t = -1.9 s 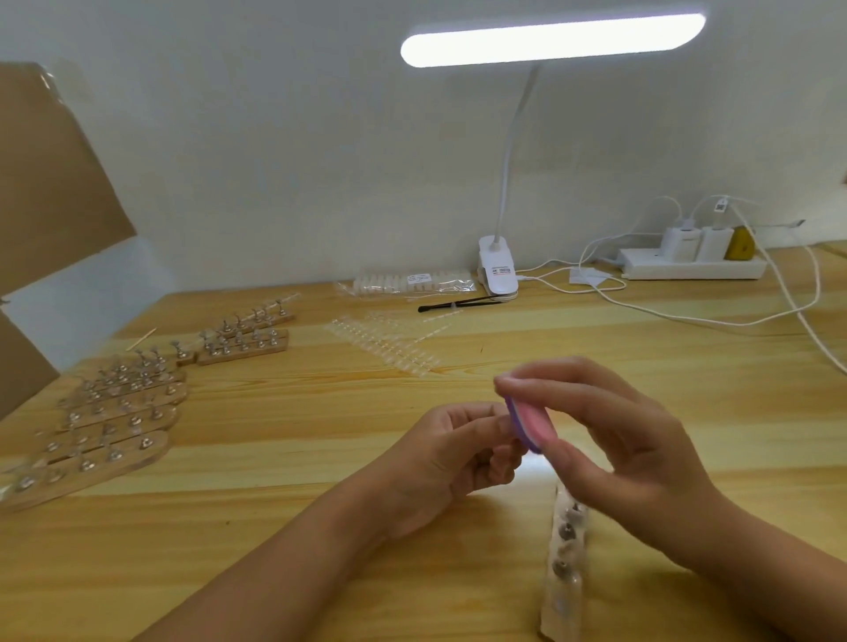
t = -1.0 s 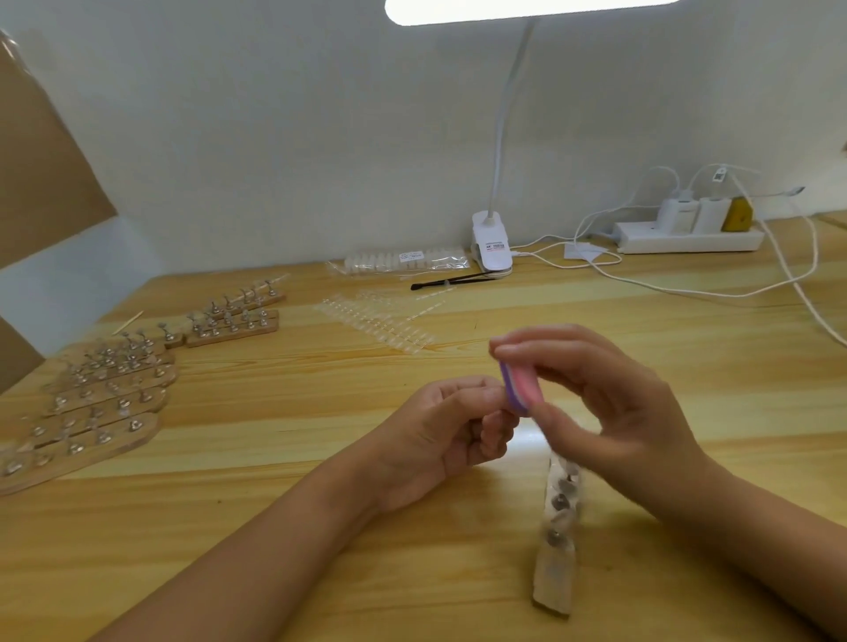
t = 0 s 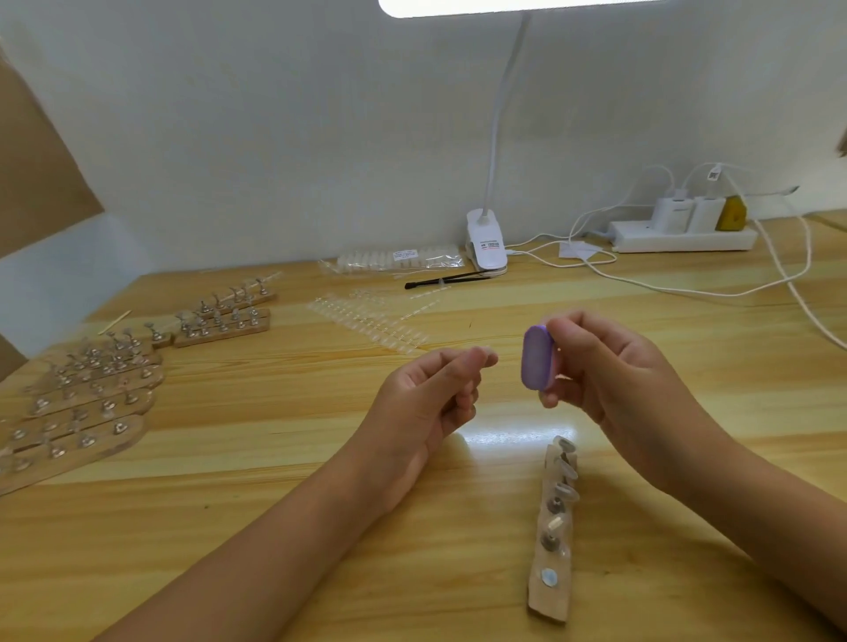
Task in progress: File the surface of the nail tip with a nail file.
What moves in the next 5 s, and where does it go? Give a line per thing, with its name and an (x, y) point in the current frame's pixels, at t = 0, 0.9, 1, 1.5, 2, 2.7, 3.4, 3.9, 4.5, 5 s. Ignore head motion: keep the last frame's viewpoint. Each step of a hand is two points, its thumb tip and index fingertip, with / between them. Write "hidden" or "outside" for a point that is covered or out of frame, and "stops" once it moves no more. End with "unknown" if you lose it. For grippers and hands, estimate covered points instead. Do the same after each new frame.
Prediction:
pink and purple nail buffer: (537, 357) (541, 370) (549, 366) (538, 325) (532, 349) (514, 370) (534, 350) (535, 346) (554, 356) (565, 370)
metal peg with nail tip: (487, 357) (522, 391) (517, 385) (510, 372) (509, 380) (508, 378) (507, 376) (505, 379) (512, 389) (507, 380)
left hand: (487, 356)/(502, 360) (528, 397)/(524, 406) (521, 392)/(514, 403) (507, 371)/(524, 378) (500, 366)/(523, 385) (502, 373)/(517, 388) (504, 379)/(510, 391) (504, 373)/(519, 387) (510, 382)/(530, 394) (506, 374)/(515, 395)
right hand: (557, 328)/(537, 346) (550, 338)/(541, 345) (555, 336)/(541, 340) (548, 348)/(531, 307) (531, 362)/(513, 322) (514, 378)/(492, 343) (531, 354)/(504, 331) (529, 360)/(514, 324) (543, 364)/(532, 348) (514, 392)/(501, 368)

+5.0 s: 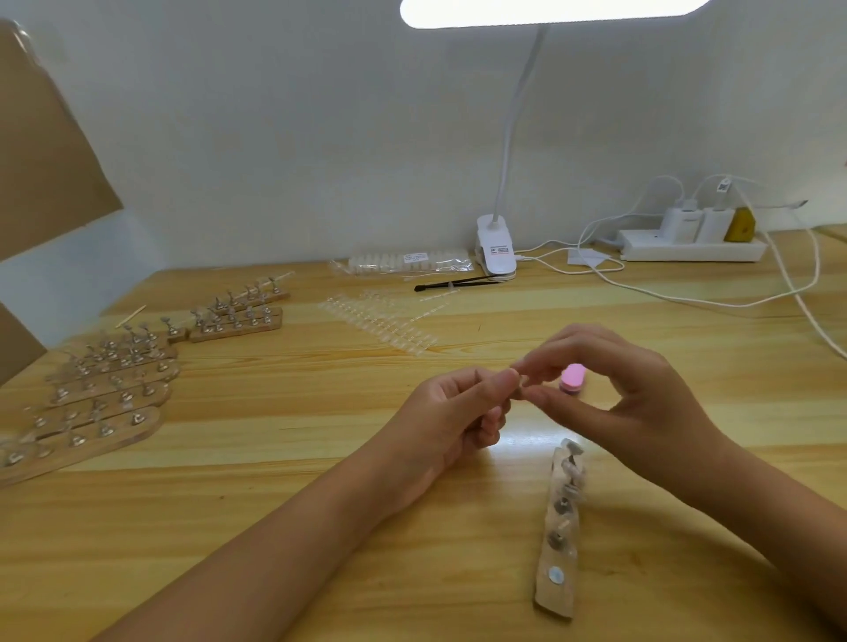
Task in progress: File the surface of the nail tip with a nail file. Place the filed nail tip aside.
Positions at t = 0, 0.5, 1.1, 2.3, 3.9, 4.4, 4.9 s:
metal peg with nail tip: (519, 383) (556, 422) (548, 577) hidden hidden hidden hidden
wooden nail stand with metal pegs: (561, 528) (561, 528) (561, 528) hidden outside hidden hidden
left hand: (518, 376)/(525, 397) (493, 334)/(541, 393) (509, 358)/(543, 401) unknown
right hand: (526, 394)/(513, 370) (582, 416)/(568, 397) (570, 595)/(552, 558) unknown

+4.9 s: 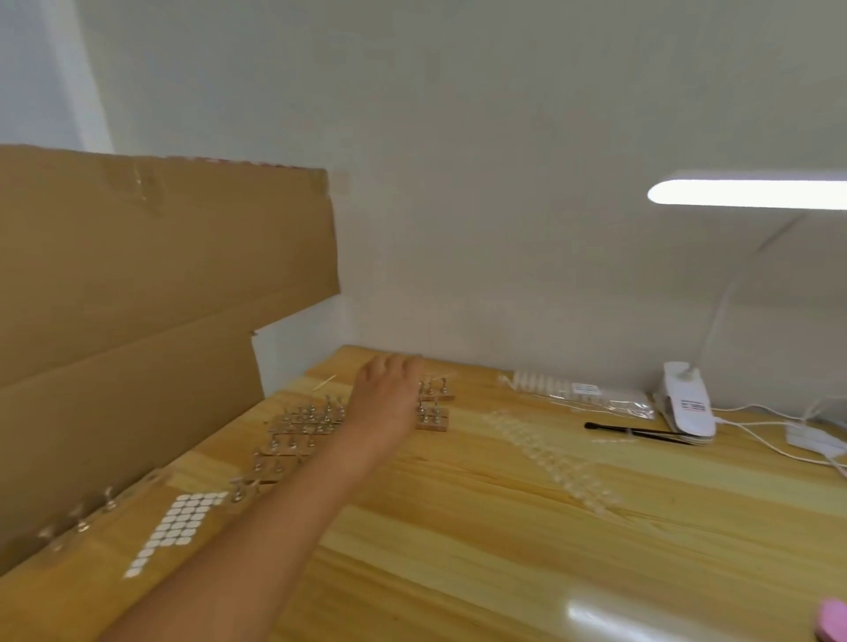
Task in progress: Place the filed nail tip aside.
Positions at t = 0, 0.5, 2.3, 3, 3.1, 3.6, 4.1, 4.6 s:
wooden nail stand with metal pegs: (430, 424) hidden outside stops
small metal peg: hidden hidden (449, 429) (476, 436) hidden hidden hidden hidden
clear nail tip strip: (553, 462) (553, 462) (566, 470) (599, 498) stops

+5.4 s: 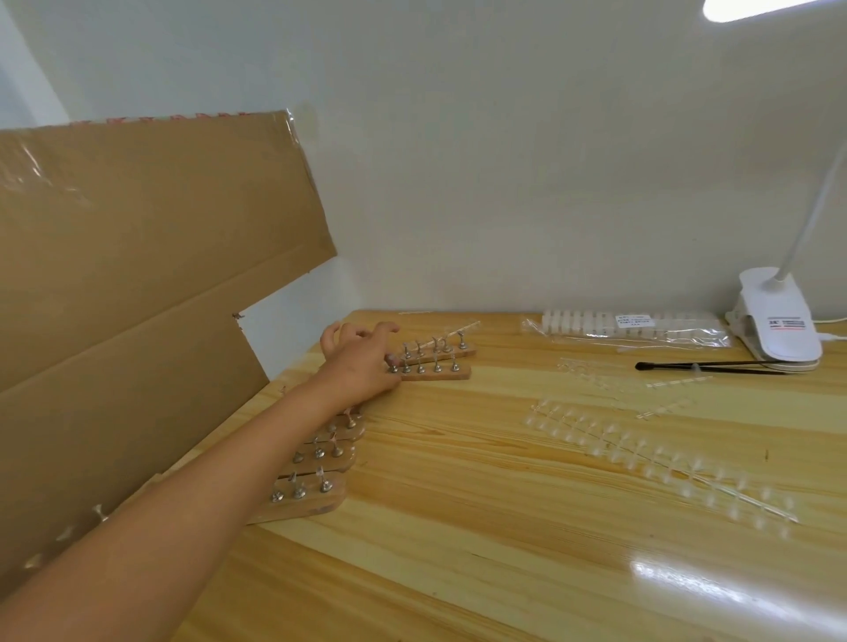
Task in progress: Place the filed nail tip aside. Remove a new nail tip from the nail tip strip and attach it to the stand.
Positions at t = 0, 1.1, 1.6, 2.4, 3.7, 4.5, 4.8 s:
clear nail tip strip: (662, 465) (662, 465) (720, 454) outside outside outside outside

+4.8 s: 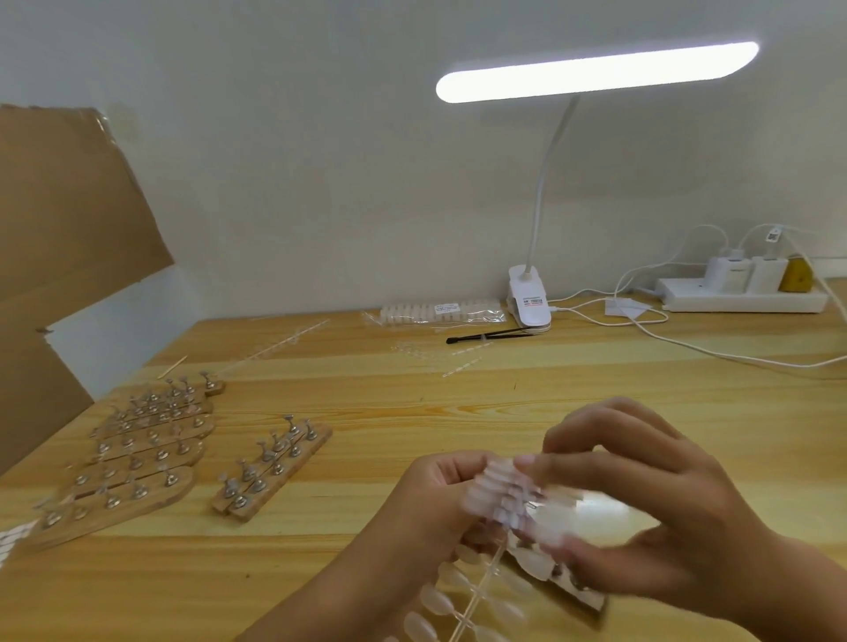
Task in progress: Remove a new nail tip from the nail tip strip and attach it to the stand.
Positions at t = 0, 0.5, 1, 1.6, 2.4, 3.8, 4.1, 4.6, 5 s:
clear nail tip strip: (510, 529) (524, 482) (497, 478) (515, 501) (514, 469) (526, 455) (521, 455) (504, 457) (491, 474)
left hand: (537, 489)/(548, 504) (552, 477)/(544, 475) (535, 471)/(520, 483) (548, 472)/(527, 482) (521, 478)/(551, 456) (557, 476)/(576, 458) (546, 476)/(549, 454) (524, 456)/(539, 444) (517, 445)/(535, 443)
right hand: (535, 501)/(519, 484) (560, 416)/(530, 431) (534, 447)/(534, 447) (544, 462)/(521, 453) (559, 411)/(541, 361) (549, 401)/(496, 417) (597, 355)/(551, 342) (542, 440)/(534, 342) (536, 450)/(530, 350)

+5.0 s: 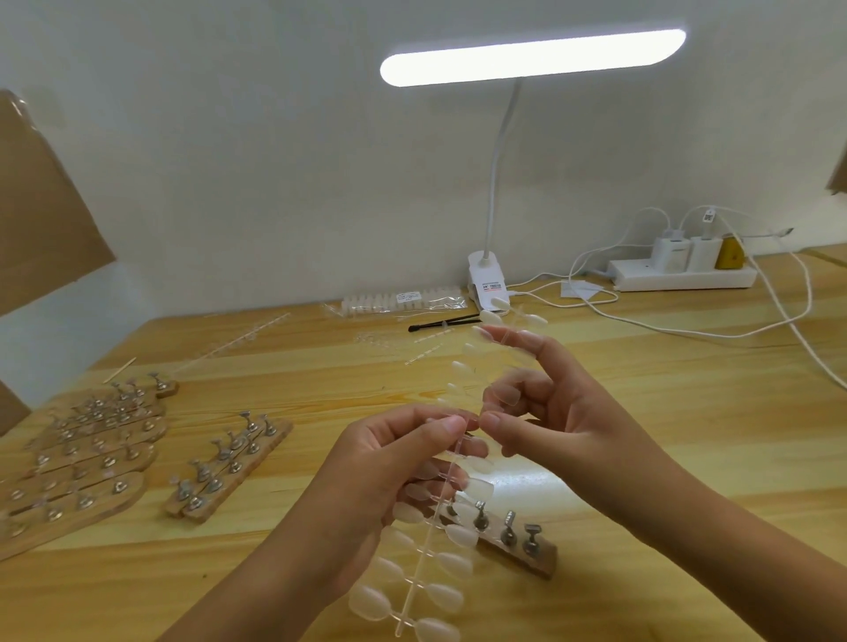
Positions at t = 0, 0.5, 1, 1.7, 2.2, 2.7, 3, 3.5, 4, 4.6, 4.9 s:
wooden nail stand with metal pegs: (490, 532) (490, 532) (490, 532) (490, 532) (490, 532) (490, 532) (490, 532) (488, 474) (503, 468) (524, 459) hidden
clear nail tip strip: (454, 457) (452, 460) (449, 453) (455, 460) (484, 432) (520, 359) (489, 377) (529, 364) (512, 484) (516, 496) (506, 512)
left hand: (464, 424)/(483, 421) (481, 429)/(476, 434) (466, 428)/(475, 430) (475, 432)/(483, 447) (491, 438)/(492, 436) (401, 407)/(403, 346) (412, 454)/(434, 395) (474, 505)/(463, 469) (529, 472)/(521, 472) (511, 475)/(526, 472) (516, 475)/(525, 487)
right hand: (483, 428)/(477, 331) (479, 438)/(469, 347) (497, 411)/(469, 372) (496, 397)/(500, 393) (508, 379)/(498, 382) (520, 391)/(502, 381) (510, 404)/(490, 374) (578, 396)/(556, 363) (528, 459)/(516, 436) (576, 417)/(546, 377) (535, 443)/(526, 424)

